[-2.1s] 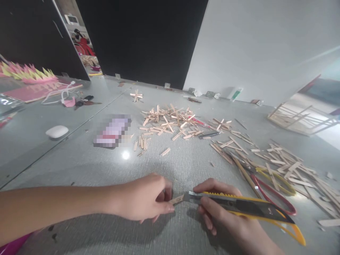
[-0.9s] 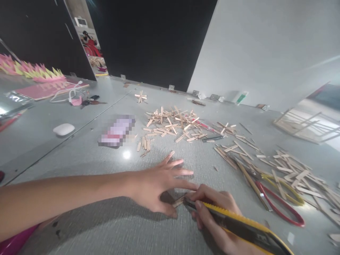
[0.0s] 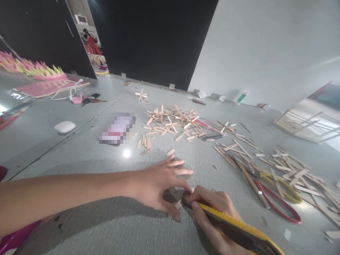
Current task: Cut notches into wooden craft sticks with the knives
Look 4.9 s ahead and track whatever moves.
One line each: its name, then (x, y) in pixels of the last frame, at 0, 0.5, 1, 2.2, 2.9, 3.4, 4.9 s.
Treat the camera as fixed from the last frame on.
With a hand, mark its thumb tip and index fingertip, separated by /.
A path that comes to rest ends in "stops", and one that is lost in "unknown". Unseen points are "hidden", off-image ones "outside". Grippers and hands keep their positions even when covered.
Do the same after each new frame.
yellow and black utility knife: (234, 228) (238, 226) (236, 222) (233, 225) (236, 222) (231, 229) (236, 225)
left hand: (182, 230)/(192, 197) (181, 230)/(196, 196) (177, 235)/(195, 198) (180, 228)/(188, 202) stops
right hand: (192, 205)/(191, 213) (190, 202)/(190, 211) (191, 198)/(194, 212) (183, 196)/(192, 213) (183, 195)/(192, 216) (182, 198)/(189, 215) (183, 198)/(189, 215)

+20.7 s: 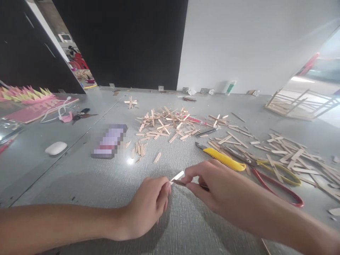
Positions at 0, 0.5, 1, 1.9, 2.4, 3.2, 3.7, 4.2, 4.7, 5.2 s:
slim metal carving knife: (186, 185) (185, 187) (184, 190) (181, 181) (183, 186) (179, 179) (184, 185) (181, 191) (182, 191) (185, 188)
right hand: (191, 181)/(187, 188) (192, 188)/(187, 195) (192, 195)/(184, 200) (188, 176)/(182, 182) (188, 187)/(183, 195) (188, 179)/(182, 183) (186, 186)/(181, 193) (188, 199)/(179, 202) (189, 200)/(181, 204) (187, 191)/(182, 198)

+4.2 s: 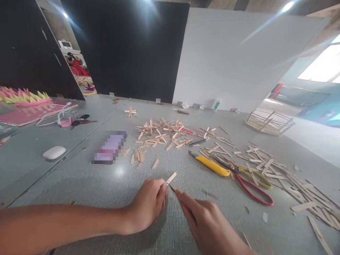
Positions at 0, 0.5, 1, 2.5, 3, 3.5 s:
notched wooden craft stick: (169, 181) (169, 180) (170, 179) (189, 195) (183, 192) (183, 194)
left hand: (169, 183)/(163, 202) (169, 184)/(163, 202) (168, 185)/(164, 201) (167, 198)/(175, 188) (173, 199)/(181, 181) (173, 209)/(173, 207)
right hand: (183, 200)/(175, 204) (184, 200)/(176, 205) (183, 192)/(178, 199) (188, 204)/(179, 196) (185, 207)/(178, 201) unknown

